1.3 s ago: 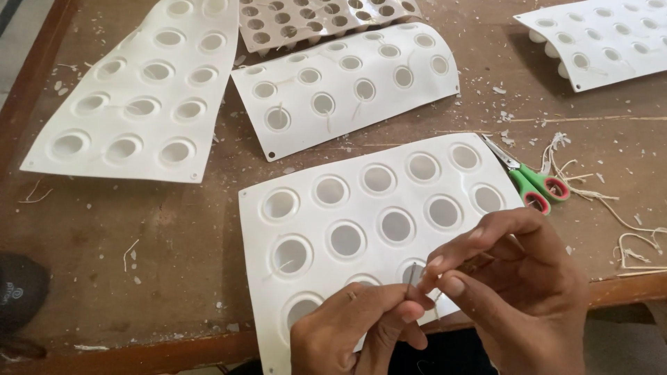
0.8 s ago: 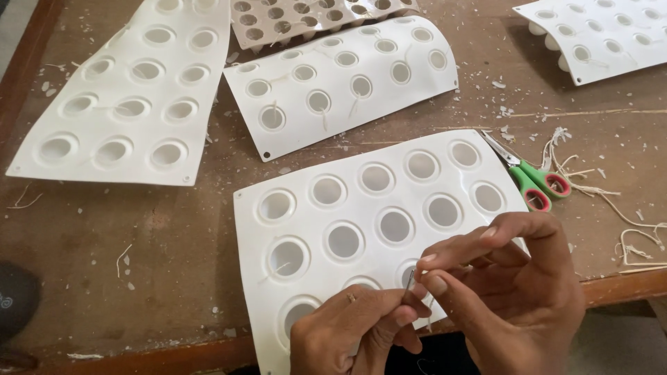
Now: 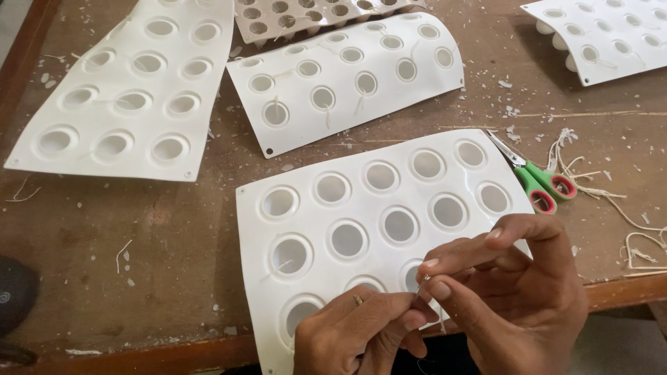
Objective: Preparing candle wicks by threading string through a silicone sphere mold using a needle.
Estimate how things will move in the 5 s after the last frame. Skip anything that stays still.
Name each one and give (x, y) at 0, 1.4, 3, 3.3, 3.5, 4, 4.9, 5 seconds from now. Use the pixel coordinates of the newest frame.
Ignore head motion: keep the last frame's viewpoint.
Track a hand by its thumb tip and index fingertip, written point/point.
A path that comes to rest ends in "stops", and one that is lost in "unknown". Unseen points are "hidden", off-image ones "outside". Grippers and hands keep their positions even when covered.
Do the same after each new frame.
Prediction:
long thin metal needle: (420, 289) (377, 282) (341, 366) (338, 356) (342, 355) (354, 343) stops
short piece of white wick string: (439, 310) (429, 304) hidden outside outside hidden hidden hidden
left hand: (423, 303)/(426, 305) (390, 294)/(406, 304) outside/(422, 370) outside/(422, 374) outside/(425, 370) outside/(428, 371) (431, 372)/(428, 365) (430, 369)/(425, 365)
right hand: (440, 267)/(492, 230) (439, 274)/(476, 230) unknown

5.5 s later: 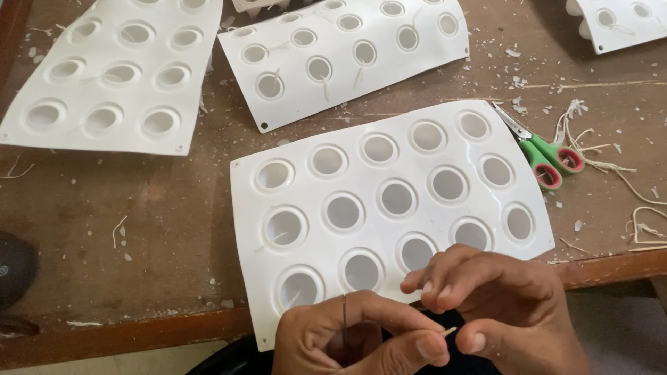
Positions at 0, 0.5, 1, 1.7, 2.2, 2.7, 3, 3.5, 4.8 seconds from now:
long thin metal needle: (345, 318) (355, 317) (380, 305) (417, 288) (423, 301) (424, 304) (425, 304) (427, 305) (439, 304)
short piece of white wick string: (449, 331) (454, 322) (458, 314) (441, 320) (442, 319) (439, 307) (443, 321) (439, 323) (438, 315)
left hand: (425, 336)/(423, 334) (432, 342)/(427, 330) (360, 301)/(404, 319) (401, 299)/(418, 310) (415, 303)/(423, 304) (413, 305)/(425, 307) (416, 307)/(428, 310) (416, 308)/(426, 306) (427, 304)/(425, 299)
right hand: (467, 337)/(447, 299) (456, 331)/(458, 324) (481, 282)/(483, 263) (445, 292)/(487, 247) (442, 293)/(482, 248) (444, 295)/(481, 249) (442, 294)/(480, 247) (446, 294)/(484, 247) (447, 299)/(508, 260)

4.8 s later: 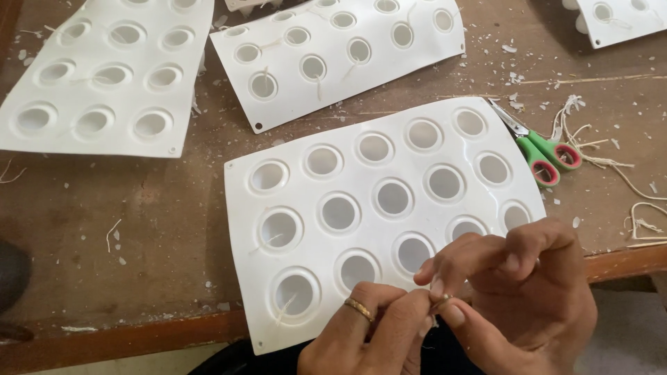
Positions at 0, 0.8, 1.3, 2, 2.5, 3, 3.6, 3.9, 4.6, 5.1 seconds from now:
long thin metal needle: (438, 303) (433, 355) (431, 367) hidden hidden hidden (424, 292) (417, 320) (430, 352) (426, 330)
short piece of white wick string: (437, 315) (456, 327) (443, 321) (426, 313) (430, 313) (424, 305) (431, 336) (441, 330) (456, 345) (436, 327)
left hand: (426, 303)/(424, 299) (450, 330)/(446, 307) (454, 346)/(443, 326) (420, 313)/(400, 305) (413, 293)/(397, 293) (408, 292)/(400, 291) (411, 292)/(399, 288) (390, 277)/(389, 265) (427, 302)/(424, 288) (402, 289)/(396, 285)
right hand: (446, 298)/(508, 259) (461, 316)/(509, 277) (449, 332)/(503, 272) (419, 331)/(425, 301) (419, 309)/(425, 300) (418, 317)/(417, 291) (426, 299)/(427, 286) (430, 288)/(432, 277) (426, 298)/(422, 301) (422, 302)/(410, 292)

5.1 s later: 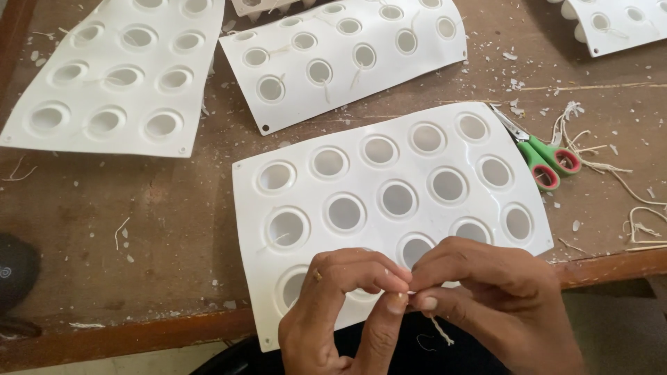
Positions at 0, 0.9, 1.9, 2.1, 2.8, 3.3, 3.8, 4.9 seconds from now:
white silicone mold with fifteen large spheres: (391, 211) (391, 211) (391, 211) (391, 211) (391, 211) (391, 211) (379, 220) (386, 224)
long thin metal needle: (427, 327) (421, 289) (393, 311) (363, 330) (374, 287) (382, 259) (353, 187) (316, 202)
short piece of white wick string: (437, 324) (431, 296) hidden hidden (449, 313) hidden hidden (387, 237)
left hand: (404, 286)/(398, 283) (414, 295)/(405, 280) (418, 311)/(382, 279) (416, 311)/(385, 285) (429, 310)/(412, 309) (238, 224)/(236, 205) (257, 198)/(243, 176) (251, 224)/(240, 202)
right hand: (422, 300)/(411, 291) (444, 285)/(451, 272) (433, 324)/(433, 304) (427, 319)/(429, 300) (444, 321)/(447, 298) (454, 231)/(448, 228) (416, 203)/(433, 196) (365, 216)/(396, 200)

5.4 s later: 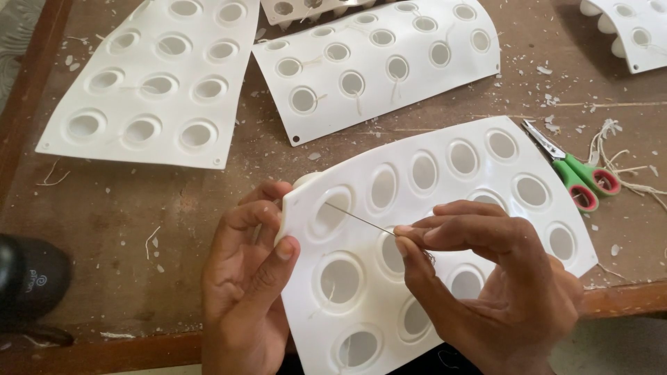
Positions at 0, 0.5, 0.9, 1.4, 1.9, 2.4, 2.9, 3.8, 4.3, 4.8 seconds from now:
white silicone mold with fifteen large spheres: (427, 242) (427, 241) (430, 243) (435, 240) (438, 239) (432, 238) (473, 230) (529, 228) (484, 198) (181, 235)
long thin metal needle: (362, 219) (364, 222) (363, 218) (405, 227) (404, 223) (486, 280) (530, 272) (630, 255) hidden hidden
left hand: (292, 245)/(281, 218) (310, 250)/(296, 226) (301, 235)/(290, 193) (340, 239)/(323, 183) (336, 230)/(296, 170) (282, 230)/(313, 215) (383, 204)/(377, 207) (440, 294)/(415, 240) (373, 215)/(371, 192) (289, 150)/(282, 115)
right hand: (404, 230)/(441, 222) (400, 233)/(436, 225) (410, 236)/(447, 214) (427, 234)/(433, 206) (459, 230)/(464, 220) (524, 253)/(536, 251) (572, 258)/(590, 256) (666, 222)/(664, 192) unknown

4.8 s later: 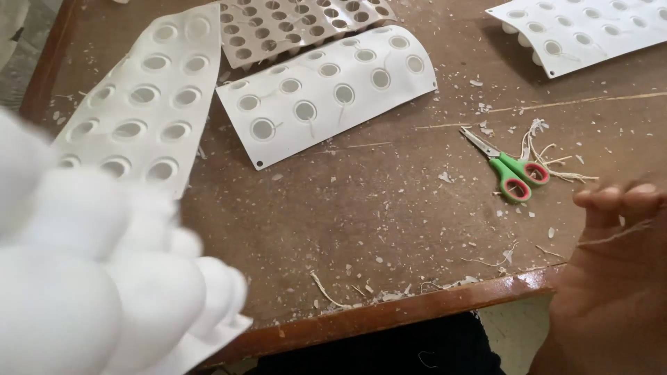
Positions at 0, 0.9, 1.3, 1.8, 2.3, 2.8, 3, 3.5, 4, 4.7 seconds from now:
white silicone mold with fifteen large spheres: (104, 271) (288, 267) (293, 268) (297, 268) (300, 265) (303, 266) (307, 265) (312, 266) (308, 264) (308, 275)
long thin metal needle: hidden (446, 256) (435, 270) (439, 279) (441, 281) (441, 283) (433, 285) (430, 276) (426, 273) (380, 297)
left hand: (189, 191)/(201, 159) (328, 254)/(317, 204) (305, 253)/(305, 211) (313, 257)/(308, 218) (320, 265)/(315, 224) (326, 270)/(317, 232) (333, 275)/(321, 234) (335, 286)/(337, 236) (361, 291)/(349, 250) (396, 309)/(380, 261)

